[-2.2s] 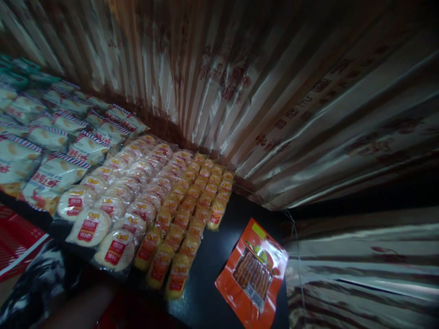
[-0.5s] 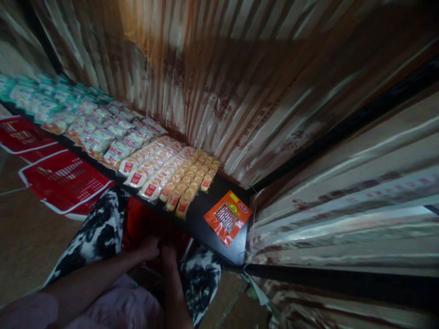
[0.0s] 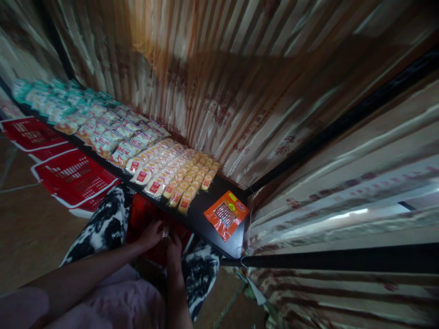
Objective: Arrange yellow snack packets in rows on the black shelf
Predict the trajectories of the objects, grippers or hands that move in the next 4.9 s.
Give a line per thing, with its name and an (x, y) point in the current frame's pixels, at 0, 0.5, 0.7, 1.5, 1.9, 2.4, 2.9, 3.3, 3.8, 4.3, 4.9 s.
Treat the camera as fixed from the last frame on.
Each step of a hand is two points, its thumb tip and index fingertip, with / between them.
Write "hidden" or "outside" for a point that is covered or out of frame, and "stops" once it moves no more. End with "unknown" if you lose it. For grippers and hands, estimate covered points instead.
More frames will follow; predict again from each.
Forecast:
yellow snack packet with red label: hidden hidden hidden (180, 235) (184, 229) (188, 226) (195, 226) (197, 228) (198, 225) (206, 220) (207, 214)
left hand: (161, 232)/(165, 226) (162, 229)/(164, 226) (166, 226)/(166, 225) (173, 221)/(171, 226) (180, 221)/(175, 228) (182, 225)/(182, 228) (188, 220)/(185, 225) (192, 215)/(188, 219) (193, 214)/(192, 214) (201, 215)/(202, 213) (203, 217)/(203, 214)
right hand: (168, 238)/(166, 227) (164, 234)/(162, 227) (166, 231)/(162, 226) (191, 226)/(181, 222) (201, 224)/(185, 222) (200, 224)/(190, 230) (205, 225)/(206, 217) (209, 229)/(204, 227) (206, 232)/(203, 234) (210, 229)/(208, 232) (205, 224)/(207, 222)

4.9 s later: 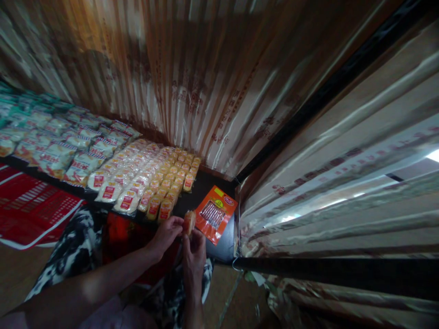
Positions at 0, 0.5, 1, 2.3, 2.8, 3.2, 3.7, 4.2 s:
left hand: (184, 228)/(184, 223) (187, 225)/(185, 222) (182, 226)/(185, 222) (181, 229)/(182, 227) (181, 229)/(181, 225) (176, 230)/(178, 224) stops
right hand: (187, 235)/(191, 231) (186, 238)/(187, 229) (191, 238)/(190, 228) (191, 236)/(189, 228) (185, 234)/(185, 226) (180, 233)/(184, 223) (182, 232)/(186, 226) (183, 230)/(188, 221)

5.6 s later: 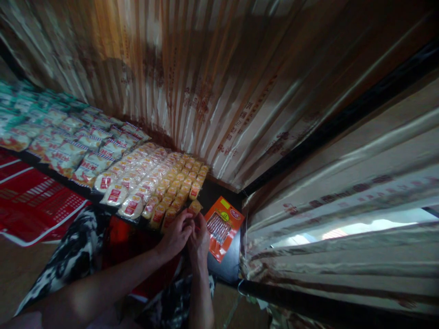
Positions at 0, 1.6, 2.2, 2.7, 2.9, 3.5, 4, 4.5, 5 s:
yellow snack packet with red label: (194, 210) (196, 195) (195, 192) (195, 192) (195, 192) (195, 190) (195, 189) (190, 192) (190, 192)
left hand: (191, 227)/(194, 217) (210, 214)/(210, 200) (196, 216)/(203, 198) (195, 216)/(201, 198) (195, 215)/(202, 198) (195, 211)/(200, 196) (194, 211)/(199, 193) (187, 207)/(189, 192) (185, 206)/(188, 191)

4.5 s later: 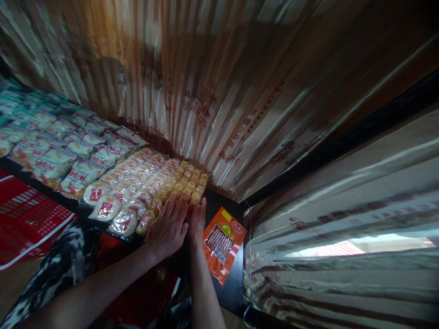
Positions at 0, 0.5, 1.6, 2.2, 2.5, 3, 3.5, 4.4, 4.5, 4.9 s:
left hand: (185, 223)/(188, 205) (183, 221)/(187, 204) (154, 227)/(157, 207) (156, 235)/(156, 216) (157, 233)/(158, 214) (158, 228)/(160, 209) (159, 224)/(161, 206) (145, 217)/(147, 199) (138, 219)/(138, 200) (143, 219)/(143, 201)
right hand: (199, 206)/(204, 198) (200, 203)/(205, 197) (174, 240)/(191, 227) (168, 237)/(182, 226) (167, 234)/(183, 222) (167, 229)/(182, 215) (166, 223)/(177, 209) (165, 223)/(173, 208) (161, 224)/(171, 209) (159, 223)/(168, 208)

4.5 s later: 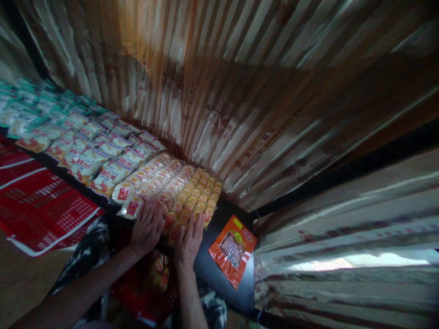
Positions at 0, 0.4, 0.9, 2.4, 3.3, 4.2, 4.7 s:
left hand: (163, 220)/(165, 203) (166, 221)/(168, 204) (148, 213)/(147, 197) (161, 233)/(164, 214) (177, 237)/(185, 221) (173, 241)/(178, 223) (158, 280)/(170, 261)
right hand: (184, 227)/(193, 214) (182, 226)/(190, 213) (177, 228)/(187, 215) (183, 230)/(196, 218) (182, 233)/(194, 220) (183, 238)/(195, 224) (163, 277)/(166, 257)

